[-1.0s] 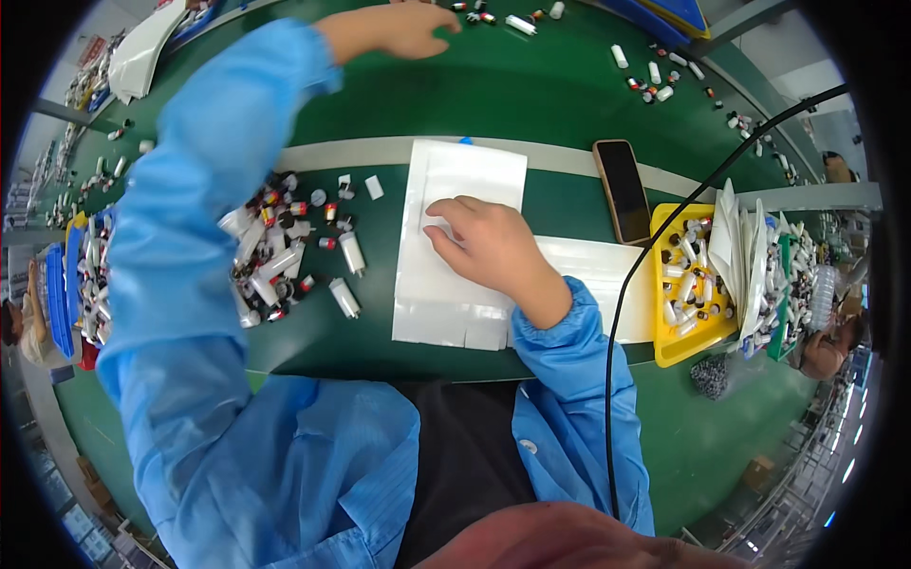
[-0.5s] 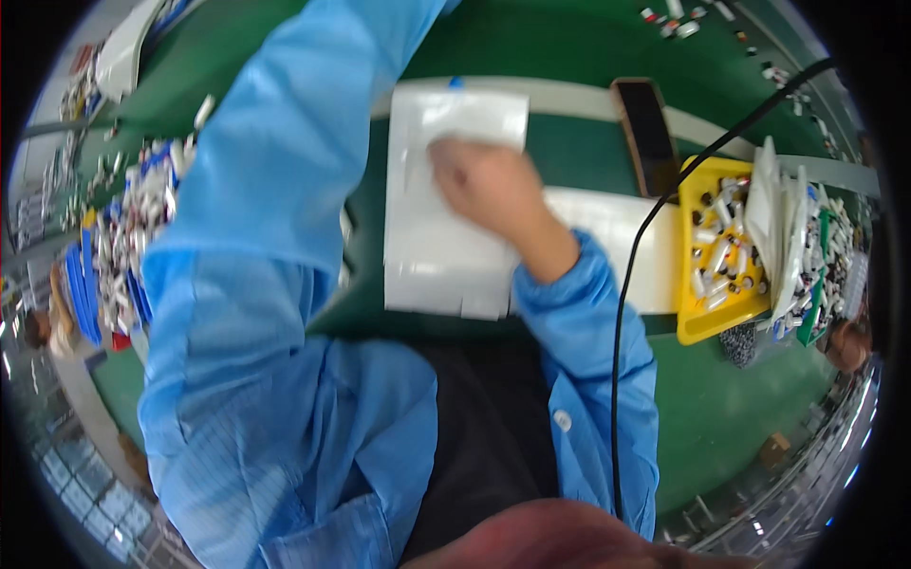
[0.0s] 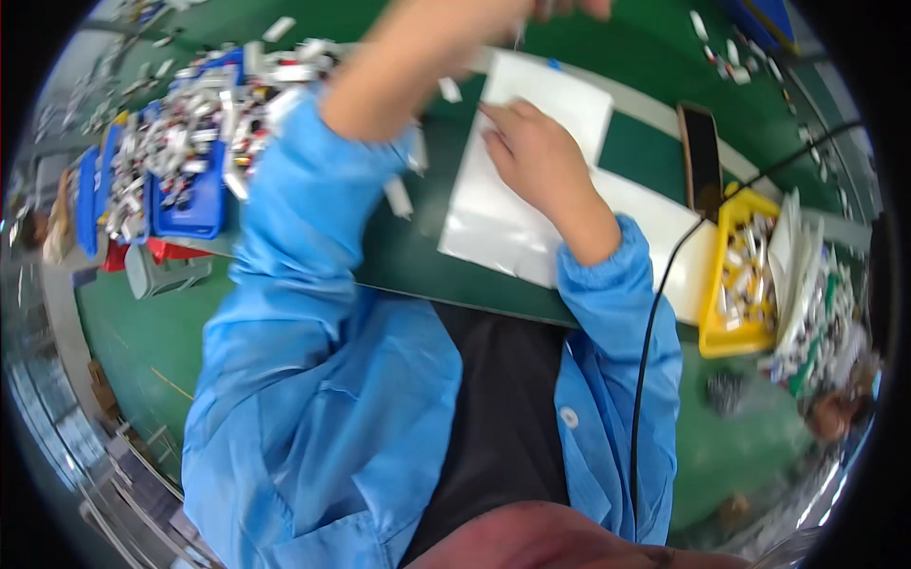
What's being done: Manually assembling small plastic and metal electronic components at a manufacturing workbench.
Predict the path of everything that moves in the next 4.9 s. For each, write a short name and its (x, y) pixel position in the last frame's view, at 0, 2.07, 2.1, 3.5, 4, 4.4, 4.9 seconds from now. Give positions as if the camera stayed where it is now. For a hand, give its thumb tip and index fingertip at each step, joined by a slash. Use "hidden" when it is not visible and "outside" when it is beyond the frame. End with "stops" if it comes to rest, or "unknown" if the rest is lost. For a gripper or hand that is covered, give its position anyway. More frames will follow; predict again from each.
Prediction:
white cartridge with wired battery and cap: (521, 23) (469, 46) (471, 51) (514, 43) (557, 108) (561, 89) (532, 230)
small white adhesive pad: hidden hidden hidden (594, 45) (650, 43) (606, 23) (612, 29)
left hand: outside (457, 31)/(483, 37) (454, 29)/(482, 38) outside/(514, 7) (571, 61)/(607, 87) (526, 9)/(606, 9) (583, 97)/(602, 101)
right hand: (496, 136)/(490, 122) (511, 120)/(520, 113) (509, 120)/(519, 115) (562, 82)/(598, 62) (605, 72)/(660, 44) (596, 74)/(610, 45) (617, 79)/(659, 54)

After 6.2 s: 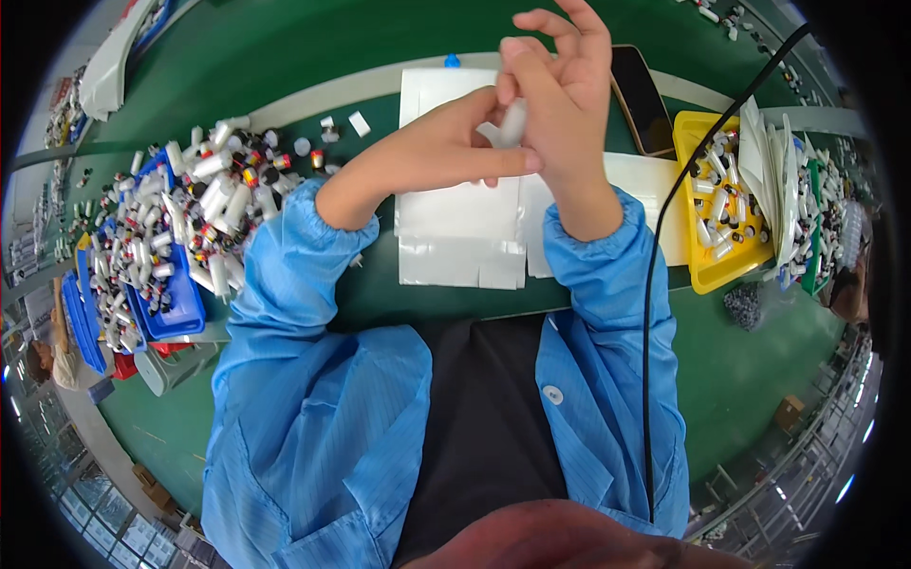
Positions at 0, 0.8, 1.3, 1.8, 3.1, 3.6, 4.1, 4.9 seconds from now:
white cartridge with wired battery and cap: (510, 125) (438, 37) (457, 42) (463, 32) (464, 50) (473, 56) (479, 53) (229, 94)
small white adhesive pad: (505, 9) (506, 2) (510, 7) outside (472, 52) (474, 58) (473, 54) hidden
left hand: (529, 152)/(517, 134) (397, 12)/(483, 13) (447, 38)/(461, 8) (454, 46)/(468, 8) (468, 51)/(482, 23) (467, 60)/(489, 28) (470, 59)/(492, 31) (219, 50)/(221, 41)
right hand: (529, 41)/outside (470, 72)/(516, 16) (489, 58)/(510, 17) (477, 78)/(527, 19) (502, 55)/(489, 50) (493, 57)/(488, 54) (496, 56)/(498, 45) (442, 123)/(440, 105)

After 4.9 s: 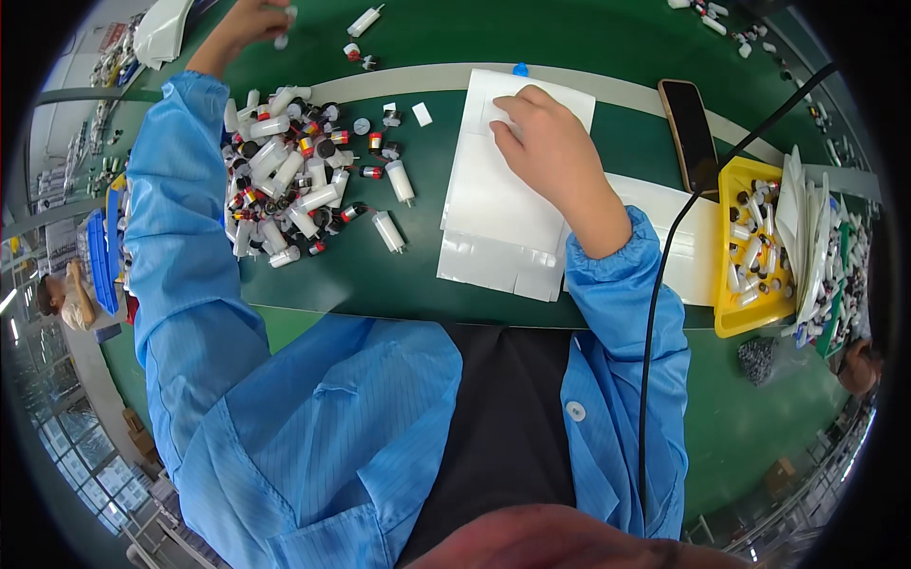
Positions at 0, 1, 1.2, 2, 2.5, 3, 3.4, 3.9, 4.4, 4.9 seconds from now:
white cartridge with wired battery and cap: (286, 24) outside (441, 166) (535, 40) (528, 56) (530, 62) (537, 63) (539, 66) (550, 70) outside
small white adhesive pad: hidden hidden (503, 129) (590, 40) (577, 31) (549, 75) (549, 70) (549, 72) (561, 73) (337, 12)
left hand: (290, 17)/(292, 9) outside (443, 90)/(465, 131) (516, 33)/(557, 34) (529, 63)/(541, 37) (545, 65)/(564, 49) (530, 71)/(550, 45) (536, 74)/(556, 48) (546, 76)/(568, 57) (339, 18)/outside
right hand: (505, 128)/(505, 111) (505, 142)/(512, 125) (507, 131)/(513, 119) (540, 86)/(584, 54) (537, 86)/(585, 50) (577, 80)/(566, 69) (565, 76)/(569, 65) (564, 77)/(572, 68) (578, 62)/(574, 49) (515, 139)/(516, 129)

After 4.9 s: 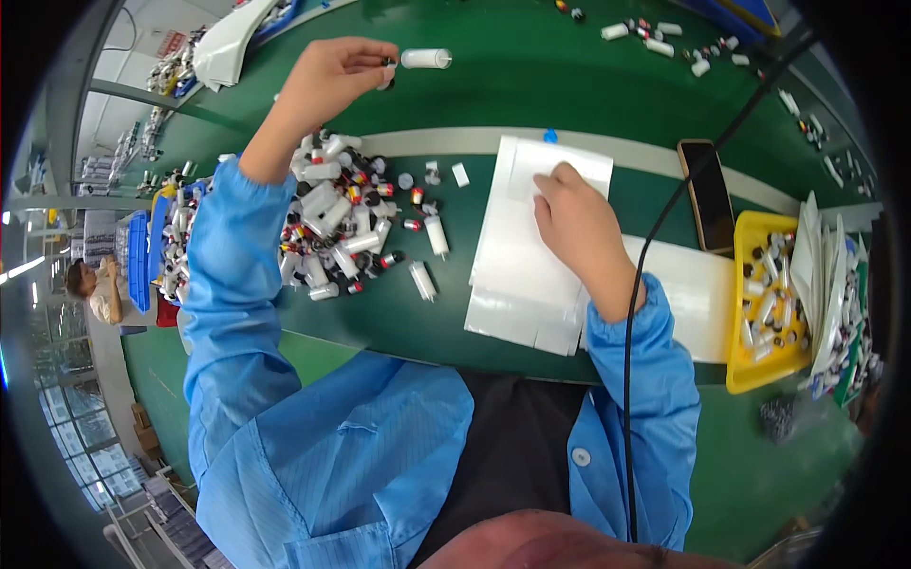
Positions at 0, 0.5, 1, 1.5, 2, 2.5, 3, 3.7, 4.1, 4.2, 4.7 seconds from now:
white cartridge with wired battery and cap: (406, 61) hidden hidden hidden (354, 128) stops
white cartridge with wired battery and cap: hidden outside (472, 18) (500, 42) (529, 130) (539, 119) (528, 118) (542, 139) stops
small white adhesive pad: hidden hidden hidden (589, 114) (581, 109) (601, 107) (565, 148) (564, 146) (561, 148) (563, 147) (562, 139)
left hand: (390, 78)/(397, 57) outside (480, 20)/(483, 7) outside/(511, 10) (494, 88)/(547, 102) (548, 133)/(562, 99) (539, 126)/(556, 105) (556, 152)/(574, 131) (554, 151)/(571, 128) (553, 147)/(570, 121) (552, 135)/(577, 113)
right hand: (544, 201)/(545, 191) (543, 206)/(546, 191) (545, 201)/(549, 187) (547, 171)/(590, 132) (545, 168)/(585, 119) (574, 151)/(602, 118) (578, 162)/(585, 148) (576, 150)/(579, 142) (582, 139)/(581, 142) (580, 142)/(574, 150) (581, 139)/(567, 183)

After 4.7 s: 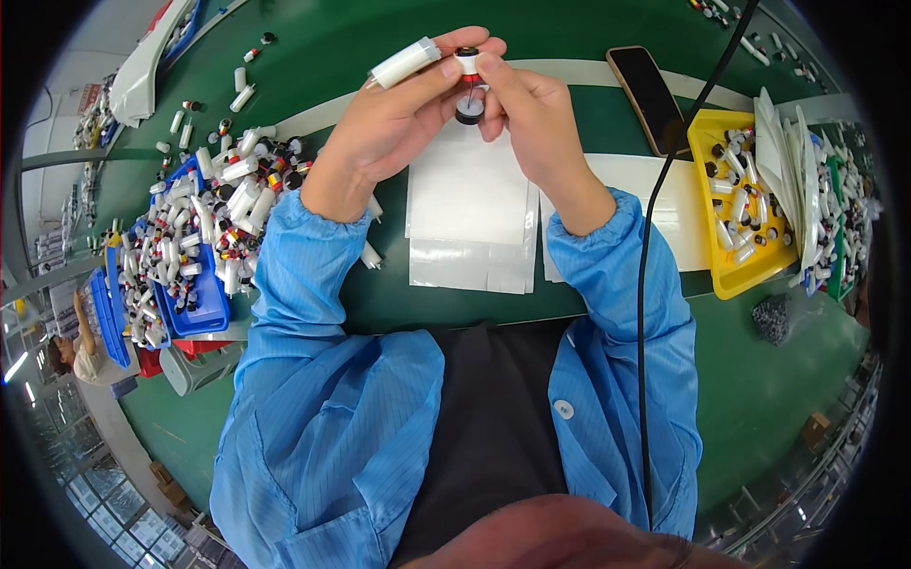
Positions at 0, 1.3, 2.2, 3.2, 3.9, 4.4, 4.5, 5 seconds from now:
white cartridge with wired battery and cap: (447, 67) (215, 114) stops
white cartridge with wired battery and cap: hidden outside (428, 51) (427, 71) (375, 77) (248, 34) (251, 52) (219, 70)
small white adhesive pad: hidden hidden (483, 38) (473, 80) (490, 81) hidden hidden hidden
left hand: (454, 61)/(480, 35) outside (456, 78)/(463, 46) (464, 76)/(481, 55) (474, 88)/(492, 64) (256, 33)/(254, 26) (249, 54)/(243, 48) outside
right hand: (488, 59)/(486, 110) (482, 143)/(482, 122) (465, 92)/(497, 52) (496, 77)/(487, 71) (501, 80)/(494, 53) (486, 95)/(481, 93) (488, 119)/(483, 111) (505, 137)/(502, 127)

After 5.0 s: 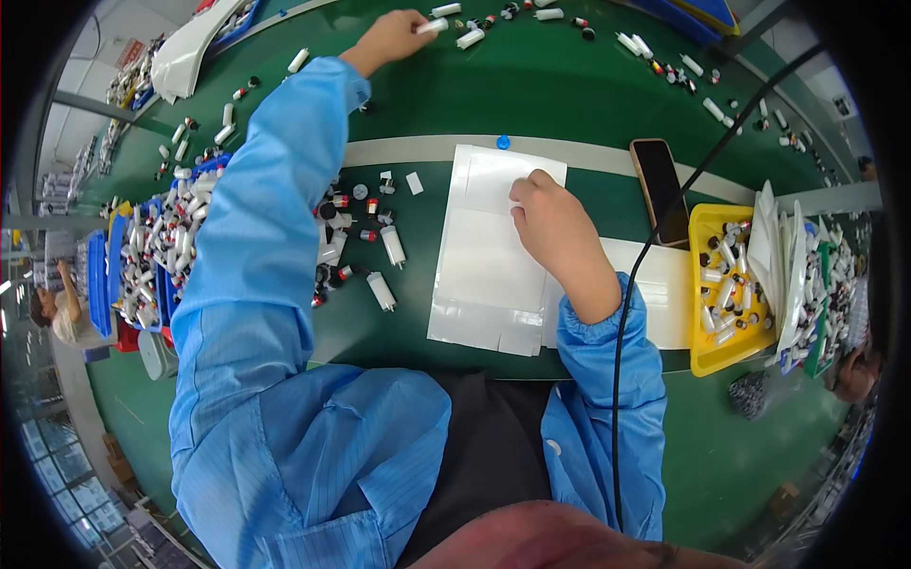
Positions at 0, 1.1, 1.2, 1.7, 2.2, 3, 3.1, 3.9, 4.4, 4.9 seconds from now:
white cartridge with wired battery and cap: (431, 26) (512, 148) (505, 141) (512, 157) (509, 163) (369, 95) (357, 99) stops
white cartridge with wired battery and cap: hidden hidden hidden hidden hidden (411, 39) (411, 39) (470, 92) (476, 128) (516, 125)
small white adhesive pad: hidden (559, 104) (559, 104) (527, 152) (521, 153) hidden hidden hidden hidden hidden
small white adhesive pad: hidden hidden hidden hidden hidden hidden hidden hidden (548, 145) (552, 124)
left hand: (441, 31)/(428, 23) (515, 147)/(528, 115) (511, 140)/(522, 110) (510, 143)/(526, 122) (515, 160)/(531, 137) (359, 85)/(359, 61) (357, 80)/(355, 61) outside (444, 75)/(481, 81) (511, 141)/(528, 108)
right hand: (527, 209)/(526, 199) (528, 155)/(558, 122) (528, 154)/(560, 122) (544, 158)/(543, 149) (534, 154)/(537, 149) (517, 165)/(527, 173) (528, 167)/(534, 170) (536, 207)/(527, 186) (530, 181)/(559, 151) (527, 162)/(558, 132)

